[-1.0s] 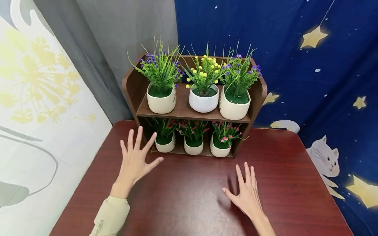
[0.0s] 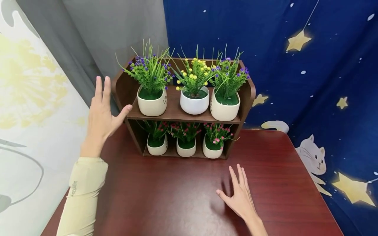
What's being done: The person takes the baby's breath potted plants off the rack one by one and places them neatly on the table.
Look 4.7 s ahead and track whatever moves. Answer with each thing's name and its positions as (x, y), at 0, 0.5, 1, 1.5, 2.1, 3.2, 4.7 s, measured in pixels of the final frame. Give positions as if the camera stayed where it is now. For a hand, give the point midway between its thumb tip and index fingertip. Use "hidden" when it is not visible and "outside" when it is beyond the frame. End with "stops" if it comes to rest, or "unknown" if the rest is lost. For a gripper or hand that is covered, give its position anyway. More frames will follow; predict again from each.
left hand: (115, 92) (117, 84) stops
right hand: (221, 180) (221, 180) (220, 181) (216, 178) (196, 165) (167, 128) (153, 96)

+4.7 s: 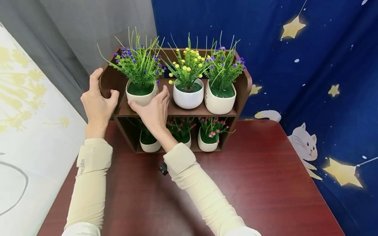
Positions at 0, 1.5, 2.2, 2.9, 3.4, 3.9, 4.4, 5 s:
purple-flowered plant in cream pot: (141, 81) (145, 89) (164, 122) (210, 152) (246, 150) (261, 142) (254, 137) (245, 130)
right hand: (144, 91) (146, 102) (166, 135) (209, 166) (242, 162) (259, 155) (252, 147) (243, 139)

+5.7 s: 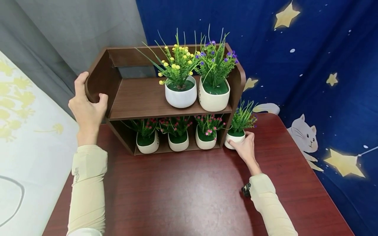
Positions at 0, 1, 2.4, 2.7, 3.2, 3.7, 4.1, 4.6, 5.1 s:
right hand: (234, 137) (232, 137) (231, 139) (227, 135) (206, 124) (184, 110) (181, 101) (179, 98) (177, 95)

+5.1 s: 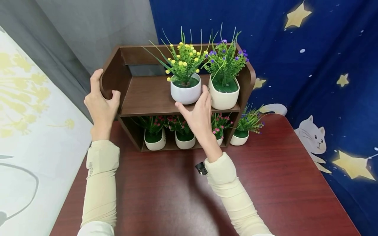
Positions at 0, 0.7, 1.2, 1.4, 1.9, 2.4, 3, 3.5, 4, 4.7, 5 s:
yellow-flowered plant in round white pot: (185, 77) (185, 77) (184, 78) (184, 79) (184, 86) (186, 93) (194, 109) (206, 129) (226, 147) (259, 154) (270, 152)
right hand: (187, 93) (184, 88) (184, 88) (183, 90) (185, 97) (187, 104) (194, 120) (207, 141) (227, 159) (257, 167) (268, 164)

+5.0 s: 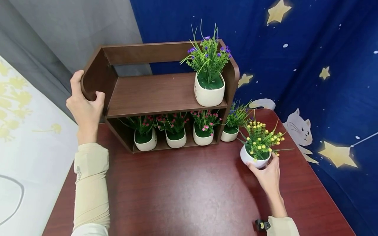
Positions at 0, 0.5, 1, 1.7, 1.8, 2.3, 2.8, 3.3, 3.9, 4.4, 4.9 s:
yellow-flowered plant in round white pot: (258, 146) (257, 135) (254, 130) (253, 126) (253, 126) (251, 122) stops
right hand: (257, 158) (257, 147) (255, 142) (253, 136) (253, 135) (250, 132) (249, 131) (252, 132) (251, 142) (238, 140) (218, 119)

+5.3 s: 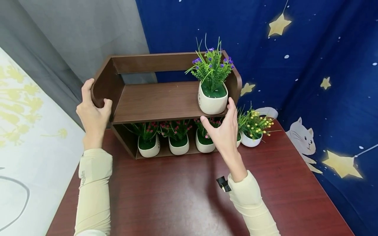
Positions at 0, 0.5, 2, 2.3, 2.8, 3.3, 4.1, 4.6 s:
purple-flowered plant in cream pot: (213, 86) (214, 86) (213, 91) (215, 95) (226, 112) (241, 131) (274, 149) (295, 155)
right hand: (213, 107) (212, 96) (212, 105) (214, 109) (227, 127) (243, 146) (273, 163) (293, 166)

